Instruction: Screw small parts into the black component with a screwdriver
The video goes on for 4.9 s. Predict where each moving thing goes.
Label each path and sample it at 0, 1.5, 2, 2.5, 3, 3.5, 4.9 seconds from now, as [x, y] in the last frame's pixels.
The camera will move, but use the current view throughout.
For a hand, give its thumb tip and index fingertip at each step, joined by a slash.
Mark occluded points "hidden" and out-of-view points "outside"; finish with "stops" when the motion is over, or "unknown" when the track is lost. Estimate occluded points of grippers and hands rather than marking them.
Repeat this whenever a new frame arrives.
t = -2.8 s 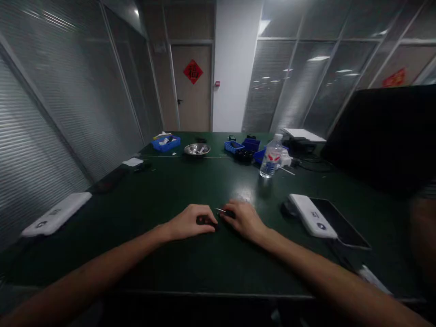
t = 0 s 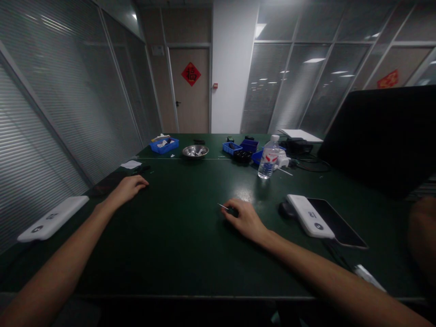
black component: hidden [144, 186] [145, 185] [158, 184] [211, 212] stops
left hand: [145, 186]/[149, 186] [144, 188]/[149, 187] [145, 187]/[150, 186] [157, 186]/[162, 184] [213, 218]/[222, 206] [212, 217]/[214, 204] [213, 216]/[217, 213]

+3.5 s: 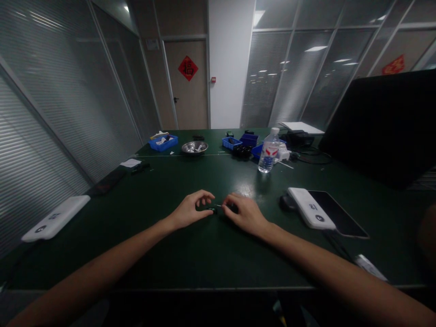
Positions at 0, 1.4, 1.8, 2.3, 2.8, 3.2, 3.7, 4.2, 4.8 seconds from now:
left hand: [212, 213]/[215, 200] [214, 211]/[217, 208] [214, 214]/[219, 206] [214, 214]/[221, 207] [215, 217]/[222, 211] [215, 215]/[222, 206] [216, 218]/[224, 208] [217, 222]/[225, 207] [212, 211]/[220, 206]
right hand: [224, 208]/[225, 208] [226, 209]/[224, 209] [224, 213]/[222, 211] [224, 213]/[221, 214] [223, 216]/[222, 216] [222, 211]/[222, 215] [223, 212]/[223, 214] [225, 211]/[225, 211] [229, 208]/[229, 207]

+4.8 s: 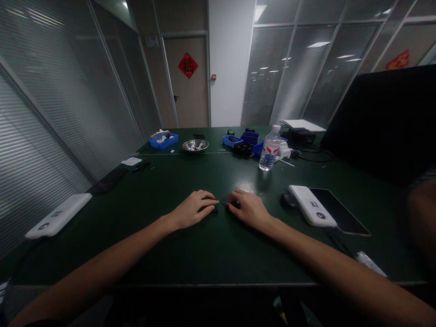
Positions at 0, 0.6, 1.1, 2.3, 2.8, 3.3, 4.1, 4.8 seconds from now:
black component: [211, 209] [209, 209] [208, 208] [138, 185] [139, 184] [139, 183] hidden hidden
left hand: [214, 208]/[222, 204] [216, 217]/[222, 202] [215, 215]/[216, 211] [144, 186]/[147, 182] [144, 185]/[147, 180] [146, 184]/[147, 183] [144, 185]/[149, 184] [143, 185]/[144, 183]

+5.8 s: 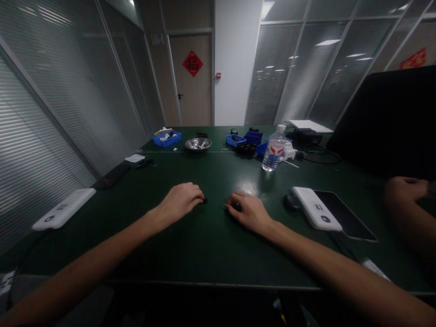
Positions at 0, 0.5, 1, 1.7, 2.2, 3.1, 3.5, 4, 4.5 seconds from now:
black component: [202, 200] [207, 202] [207, 206] [209, 207] [208, 209] [210, 208] [210, 205] [209, 210] [209, 209]
left hand: [201, 202]/[204, 202] [212, 206]/[214, 203] [214, 211]/[214, 209] [215, 212]/[219, 207] [216, 213]/[222, 208] [218, 211]/[223, 206] [218, 210]/[224, 203] [215, 214]/[224, 200] [214, 213]/[223, 199]

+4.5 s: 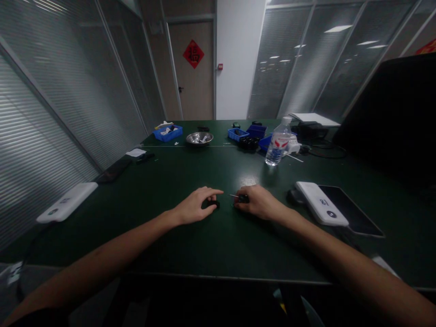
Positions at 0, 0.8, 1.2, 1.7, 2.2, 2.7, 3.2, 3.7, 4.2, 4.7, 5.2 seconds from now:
black component: [211, 203] [218, 206] [217, 204] [139, 172] [134, 172] hidden hidden hidden hidden hidden hidden
left hand: [216, 207]/[225, 193] [227, 215]/[228, 210] [221, 208]/[226, 203] [145, 176]/[147, 172] [140, 173]/[140, 170] [141, 172]/[142, 172] stops
right hand: [239, 206]/[237, 203] [233, 193]/[231, 194] [233, 194]/[232, 195] stops

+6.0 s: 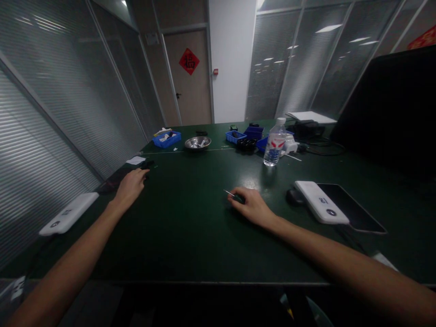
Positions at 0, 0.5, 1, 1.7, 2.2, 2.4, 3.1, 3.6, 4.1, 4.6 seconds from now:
small screwdriver with dark handle: [234, 196] [235, 196] [230, 201] [229, 204] stops
black component: [144, 176] [215, 203] [211, 204] stops
left hand: [146, 179]/[151, 172] [214, 205]/[226, 190] [216, 206]/[220, 193] [216, 207]/[218, 203] [217, 208]/[218, 204] [216, 209]/[218, 204] [215, 205]/[220, 201] [217, 208]/[221, 204] stops
right hand: [232, 201]/[229, 200] [232, 201]/[229, 200] [230, 204]/[229, 203] [229, 207]/[229, 204] [228, 207]/[228, 204] [228, 208]/[228, 205] [227, 207]/[225, 202] [226, 209]/[224, 204] [225, 209]/[224, 207] [224, 207]/[224, 208]

